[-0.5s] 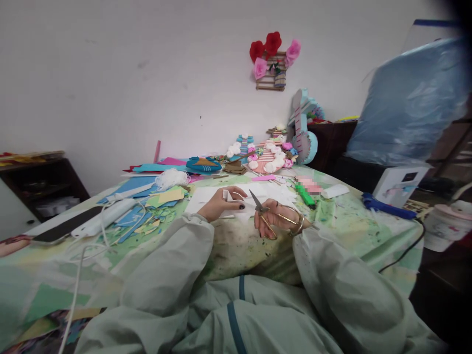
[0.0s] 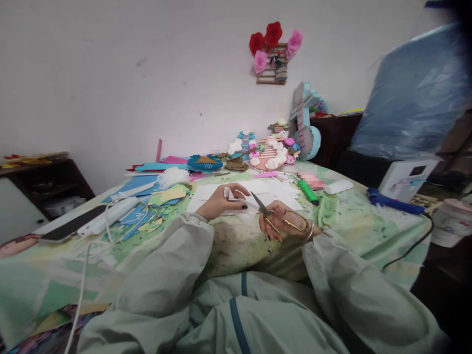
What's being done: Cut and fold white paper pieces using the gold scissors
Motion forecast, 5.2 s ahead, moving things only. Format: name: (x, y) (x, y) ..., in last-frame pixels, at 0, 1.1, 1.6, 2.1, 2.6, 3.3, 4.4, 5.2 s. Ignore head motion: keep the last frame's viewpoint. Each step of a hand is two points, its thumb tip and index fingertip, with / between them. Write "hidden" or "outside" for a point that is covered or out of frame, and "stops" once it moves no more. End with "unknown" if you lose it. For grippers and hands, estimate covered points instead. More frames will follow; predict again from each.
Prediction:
gold scissors: (267, 213) hidden (267, 204) (257, 185) (256, 176) stops
white tissue paper sheet: (240, 213) (239, 213) (239, 209) (229, 193) (234, 177) (238, 180) (240, 184) (245, 185)
left hand: (248, 207)/(248, 196) (239, 200)/(239, 191) (240, 193)/(239, 184) (233, 178)/(232, 171) (234, 163)/(238, 156) (232, 172)/(231, 169) (237, 176)/(236, 169) (239, 179)/(239, 172)

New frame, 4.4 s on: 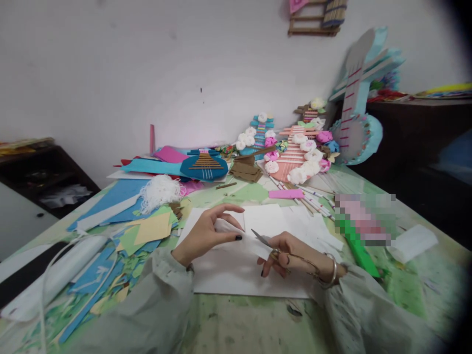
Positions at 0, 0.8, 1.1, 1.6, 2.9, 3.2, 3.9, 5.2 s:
gold scissors: (277, 252) (277, 257) (277, 258) (277, 255) (275, 259) (274, 261) (274, 259) (269, 262)
white tissue paper sheet: (247, 254) (264, 269) (262, 270) (249, 270) (252, 271) (251, 280) (249, 284) (247, 291)
left hand: (243, 235)/(243, 212) (245, 241)/(247, 220) (247, 242)/(247, 220) (238, 230)/(242, 227) (248, 247)/(249, 243) (250, 251)/(251, 247) (251, 252)/(255, 249) (256, 257)/(257, 255)
right hand: (278, 260)/(261, 263) (281, 263)/(268, 246) (278, 265)/(269, 248) (287, 258)/(272, 245) (285, 265)/(267, 256) (284, 267)/(268, 256) (283, 265)/(269, 255) (269, 270)/(266, 254)

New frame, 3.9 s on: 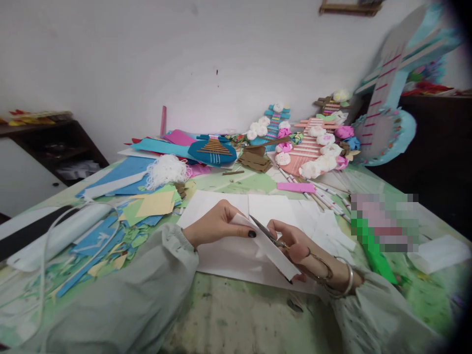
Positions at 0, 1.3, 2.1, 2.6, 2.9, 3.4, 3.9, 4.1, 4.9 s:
gold scissors: (280, 246) (274, 248) (291, 222) (315, 201) (312, 205) (316, 203) (317, 204) (317, 203) (294, 218)
white tissue paper sheet: (260, 248) (254, 260) (252, 261) (229, 225) (221, 214) (225, 213) (237, 204) stops
white tissue paper sheet: (269, 207) (269, 207) (269, 207) (269, 207) (269, 207) (269, 207) (283, 216) (281, 213) (271, 213)
white paper strip: hidden hidden (299, 253) (308, 215) (307, 220) (310, 212) (304, 224) (304, 224) hidden
left hand: (255, 235)/(258, 234) (259, 242)/(260, 241) (240, 246)/(246, 238) unknown
right hand: (292, 251)/(273, 243) (273, 255)/(270, 241) (280, 232)/(275, 210) (307, 208)/(308, 214) (305, 210)/(303, 214) (312, 208)/(308, 211) (312, 204)/(311, 207) (312, 204)/(309, 207) (281, 218)/(279, 216)

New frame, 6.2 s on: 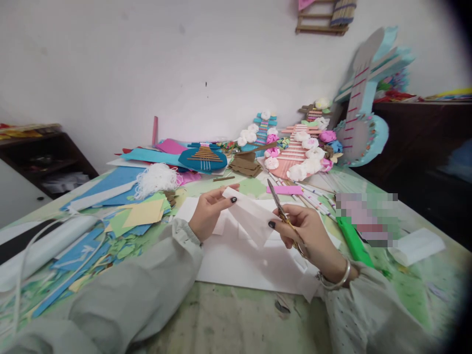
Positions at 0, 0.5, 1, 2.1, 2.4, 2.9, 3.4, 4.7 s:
gold scissors: (285, 218) (286, 213) (291, 210) (279, 225) (275, 228) (276, 232) (275, 233) (266, 239)
white tissue paper sheet: (252, 215) (251, 218) (252, 218) (239, 210) (239, 209) (240, 211) (240, 221) (237, 233)
left hand: (236, 198)/(238, 195) (238, 204)/(236, 199) (232, 197)/(236, 205) (226, 191)/(223, 189) (225, 191)/(222, 190) (225, 193)/(221, 192) (225, 195)/(222, 195) (233, 207)/(233, 210)
right hand: (268, 223)/(271, 220) (272, 220)/(273, 211) (275, 212)/(277, 208) (291, 218)/(272, 244) (292, 214)/(268, 252) (296, 216)/(266, 257) (295, 215)/(264, 258) (276, 236)/(257, 261)

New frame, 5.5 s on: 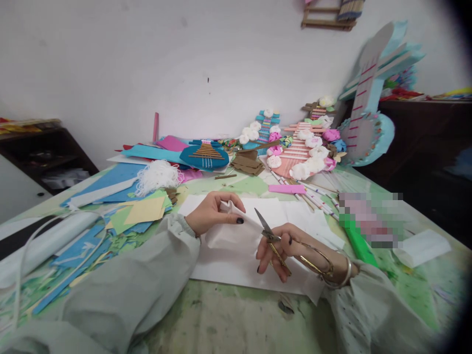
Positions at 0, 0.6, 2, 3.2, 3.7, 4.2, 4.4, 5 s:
white tissue paper sheet: (236, 234) (236, 234) (230, 229) (240, 232) (245, 235) (250, 240) (250, 239) (252, 246)
left hand: (244, 220)/(242, 213) (245, 220)/(242, 213) (236, 212)/(235, 198) (238, 213)/(235, 206) (241, 218)/(239, 213) (247, 229)/(246, 222) (246, 228)/(243, 223) (251, 236)/(252, 231)
right hand: (279, 237)/(258, 258) (281, 236)/(257, 257) (271, 240)/(257, 250) (273, 242)/(269, 235) (274, 242)/(270, 239) (276, 244)/(269, 242) (269, 249)/(271, 241) (274, 245)/(268, 244)

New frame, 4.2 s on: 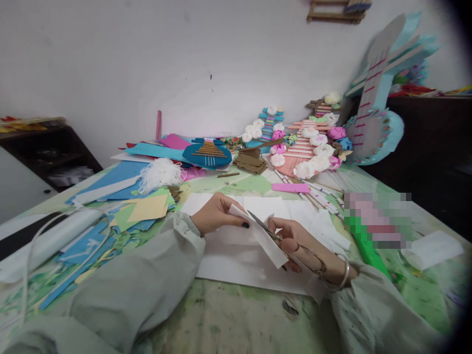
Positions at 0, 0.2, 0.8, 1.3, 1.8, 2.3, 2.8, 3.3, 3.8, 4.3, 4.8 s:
gold scissors: (276, 239) (275, 239) (273, 241) (273, 243) (271, 241) (277, 226) (312, 197) (308, 203) stops
white tissue paper sheet: (254, 239) (254, 238) (256, 245) (258, 249) (256, 250) (251, 239) (186, 212) (214, 213) (212, 211) (209, 213) (215, 222)
white paper strip: hidden hidden hidden hidden hidden (273, 251) (299, 199) (297, 214) (298, 214) (298, 214) (301, 222)
left hand: (251, 228)/(250, 221) (251, 227)/(247, 222) (255, 235)/(256, 230) (255, 238)/(256, 231) (258, 239)/(262, 231) (254, 230)/(256, 222) (207, 188)/(206, 187) (230, 199)/(231, 200) (222, 202)/(228, 190) (212, 199)/(213, 193) (246, 208)/(243, 201)
right hand: (282, 244)/(274, 241) (274, 249)/(276, 240) (280, 245)/(272, 244) (267, 255)/(274, 244) (263, 254)/(272, 242) (268, 235)/(272, 221) (301, 201)/(307, 196) (297, 202)/(300, 199) (300, 202)/(303, 198) (299, 201)/(303, 198) (304, 204)/(305, 202)

